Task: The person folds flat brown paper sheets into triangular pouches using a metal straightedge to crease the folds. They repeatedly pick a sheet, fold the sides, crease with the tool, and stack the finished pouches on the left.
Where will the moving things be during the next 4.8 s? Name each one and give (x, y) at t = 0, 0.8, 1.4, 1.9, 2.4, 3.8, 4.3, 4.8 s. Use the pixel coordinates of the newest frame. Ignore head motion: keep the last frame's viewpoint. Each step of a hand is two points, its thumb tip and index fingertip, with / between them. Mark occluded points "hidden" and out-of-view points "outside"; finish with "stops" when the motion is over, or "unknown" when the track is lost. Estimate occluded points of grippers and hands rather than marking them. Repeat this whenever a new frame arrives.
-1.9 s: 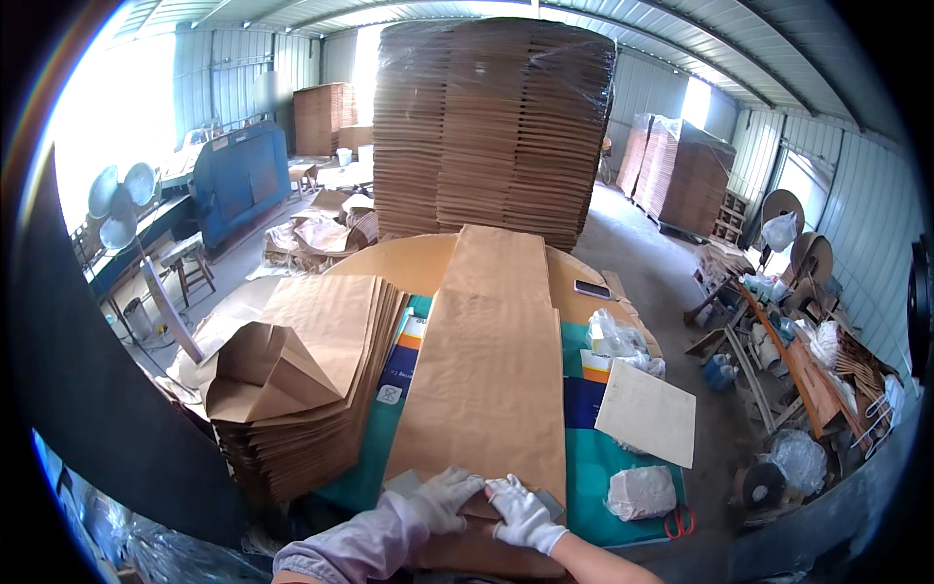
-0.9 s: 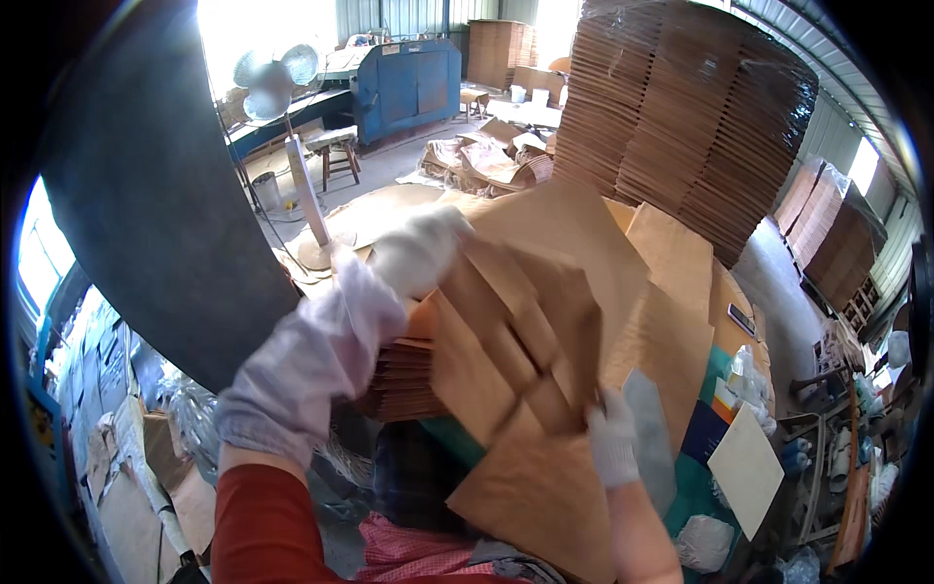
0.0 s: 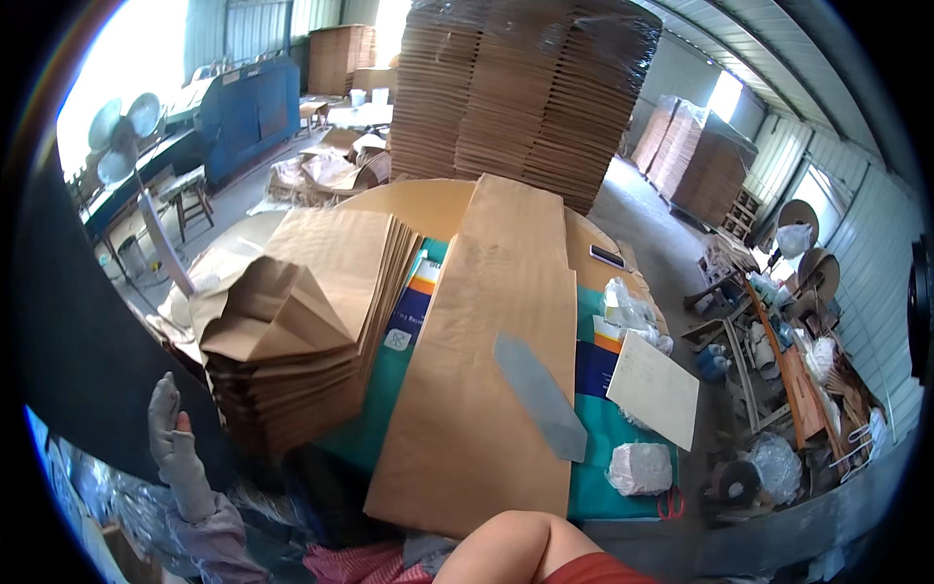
left hand: (171, 413)/(163, 381) (253, 462)/(240, 430) (293, 469)/(286, 436) (309, 472)/(306, 439) (337, 469)/(344, 440) (382, 451)/(397, 429) (377, 443)/(396, 423) (376, 443)/(394, 423)
right hand: outside (327, 579)/(321, 570) unknown

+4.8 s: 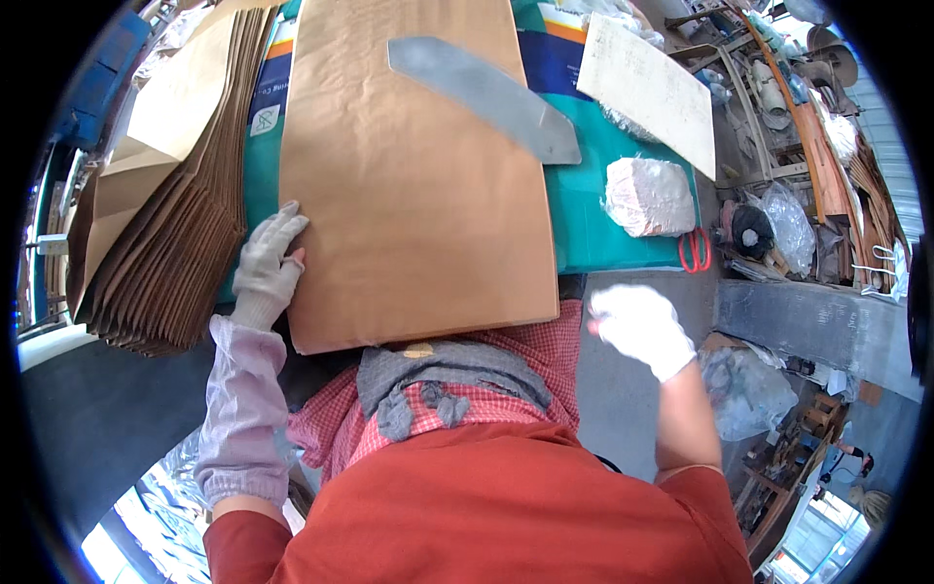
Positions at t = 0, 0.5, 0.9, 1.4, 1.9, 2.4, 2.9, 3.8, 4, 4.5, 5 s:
brown paper bag: (416, 146) (416, 146) (404, 127) (411, 96) (406, 93) (412, 92) (406, 88) (408, 104) (416, 113) (408, 109) (403, 113)
left hand: (293, 254)/(300, 219) (298, 255)/(303, 220) (284, 264)/(300, 228) (303, 218)/(296, 231) (301, 208)/(300, 222) (400, 238)/(402, 165) (381, 173)/(352, 138) (336, 143)/(331, 107) (378, 290)/(373, 259) (487, 236)/(484, 207) (434, 185)/(427, 140)
right hand: (594, 323)/(600, 312) (550, 208)/(552, 217) (542, 240)/(538, 228) (538, 194)/(560, 207) (507, 198)/(511, 156) (405, 208)/(399, 157) (508, 201)/(514, 159) (454, 302)/(444, 258) (601, 216)/(544, 188) (549, 193)/(521, 167) (480, 233)/(485, 177)

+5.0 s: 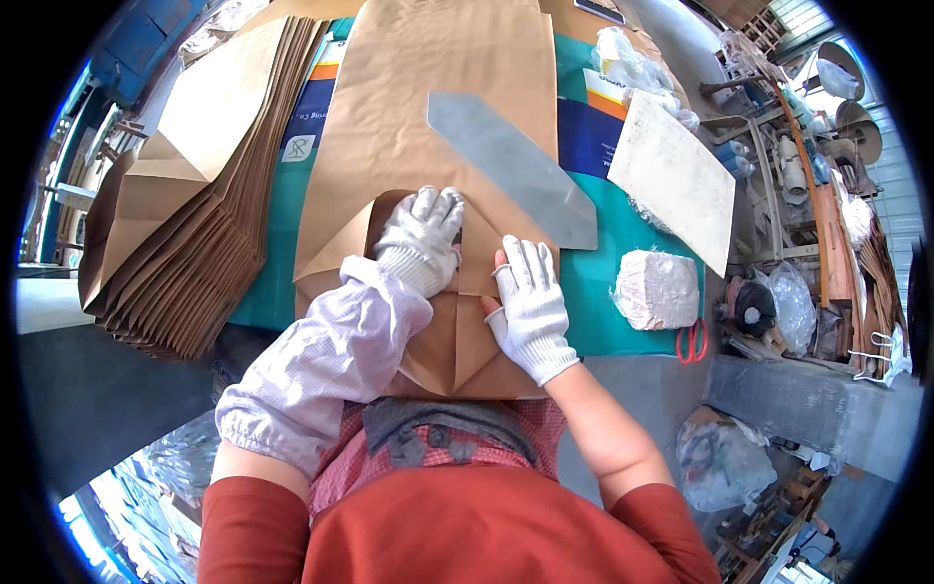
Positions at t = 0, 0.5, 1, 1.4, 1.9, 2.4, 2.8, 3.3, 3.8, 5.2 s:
gray metal straightedge: (514, 168) (514, 168) (514, 168) (507, 154) (425, 294) (418, 283) (419, 287) (423, 285) (420, 277) (422, 270)
brown paper bag: (435, 168) (441, 170) (445, 169) (441, 170) (450, 158) (445, 156) (437, 169) (438, 165) (435, 159) (440, 127)
left hand: (454, 249)/(454, 202) (292, 256)/(327, 235) (374, 318)/(362, 253) (406, 307)/(402, 238) (396, 308)/(368, 247) (366, 343)/(358, 301) (356, 347)/(353, 303) (343, 343)/(349, 302) (356, 329)/(360, 304) (358, 271)/(341, 247)
right hand: (490, 304)/(504, 252) (448, 275)/(466, 219) (453, 258)/(464, 211) (526, 209)/(569, 178) (500, 256)/(509, 256) (476, 252)/(486, 250) (447, 305)/(447, 263) (423, 318)/(429, 260) (503, 332)/(479, 318) (479, 287)/(505, 245)

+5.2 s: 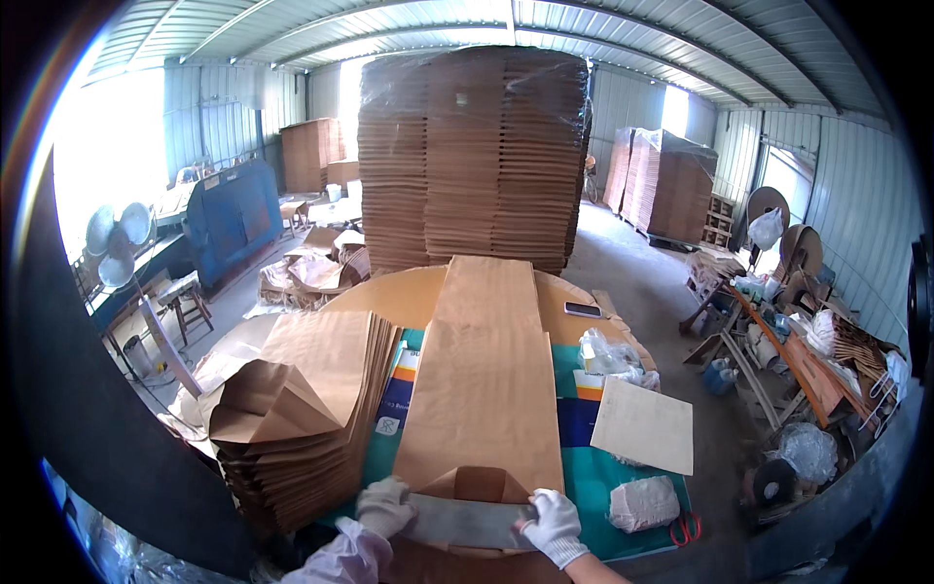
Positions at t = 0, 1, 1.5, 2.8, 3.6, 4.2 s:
gray metal straightedge: (467, 523) (538, 450) stops
brown paper bag: (479, 426) (297, 353) (300, 382) stops
brown paper bag: (424, 450) (424, 450) (424, 450) (482, 458) (475, 439) (481, 436)
left hand: (425, 514)/(413, 498) (213, 347)/(210, 348) (174, 409)/(172, 396) (373, 521)/(385, 507) (395, 497)/(389, 502) (472, 535)/(485, 494)
right hand: (510, 530)/(528, 501) (360, 397)/(355, 381) (446, 531)/(446, 500) (565, 530)/(564, 525) (551, 507)/(562, 488) (465, 513)/(465, 484)

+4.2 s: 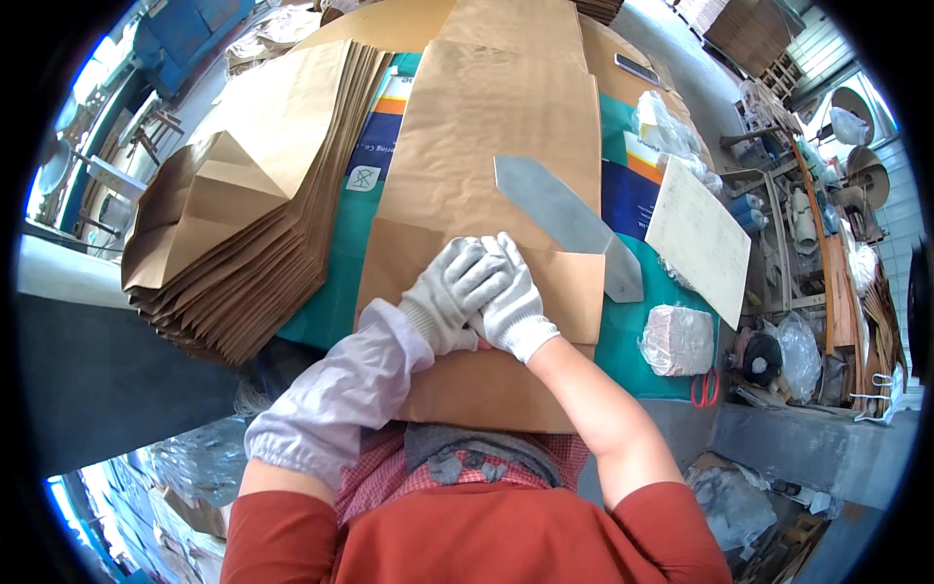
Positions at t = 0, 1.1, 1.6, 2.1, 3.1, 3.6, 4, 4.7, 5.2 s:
gray metal straightedge: (569, 223) (569, 223) (569, 223) (569, 223) (569, 223) (569, 223) (558, 213) (469, 330) (458, 325)
brown paper bag: (496, 197) (487, 215) (508, 229) (501, 224) (488, 221) (484, 222) (485, 218) (472, 210) (471, 213)
left hand: (471, 339)/(494, 283) (431, 319)/(435, 262) (424, 323)/(424, 322) (546, 371)/(571, 353) (353, 263)/(382, 250) (416, 346)/(412, 289) (443, 352)/(445, 287) (399, 369)/(384, 323) (410, 371)/(407, 334)
right hand: (464, 304)/(466, 263) (488, 336)/(496, 284) (624, 372)/(621, 310) (624, 322)/(575, 301) (500, 334)/(521, 284) (492, 314)/(512, 266) (579, 255)/(610, 234) (534, 310)/(542, 307) (522, 301)/(529, 297)

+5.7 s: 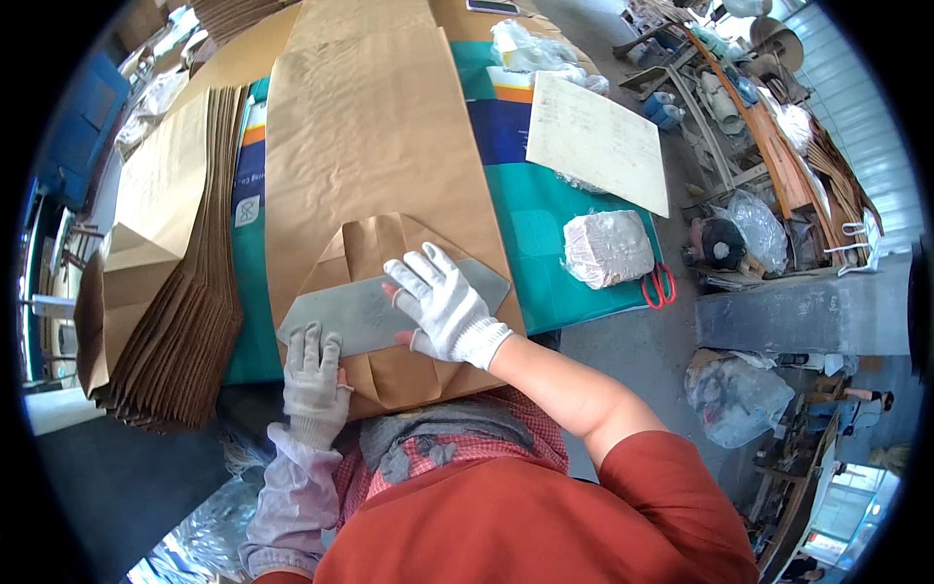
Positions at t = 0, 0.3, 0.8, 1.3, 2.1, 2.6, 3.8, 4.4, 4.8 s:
gray metal straightedge: (394, 308) (393, 309) (388, 312) (390, 295) (385, 300) (382, 303) (526, 176) stops
brown paper bag: (374, 197) (380, 195) (376, 203) (376, 197) (372, 154) (366, 164) (163, 246) (149, 228) (149, 228)
left hand: (337, 378)/(332, 338) (333, 377)/(331, 339) (346, 385)/(344, 344) (354, 349)/(342, 340) (374, 337)/(372, 290) (328, 333)/(299, 304) (106, 352)/(108, 349) (306, 336)/(302, 297) (318, 323)/(310, 286)
right hand: (405, 340)/(392, 288) (402, 341)/(390, 288) (415, 314)/(403, 287) (463, 326)/(471, 306) (445, 319)/(437, 280) (446, 302)/(462, 254) (221, 296)/(211, 279) (515, 276)/(522, 265) (519, 268)/(521, 273)

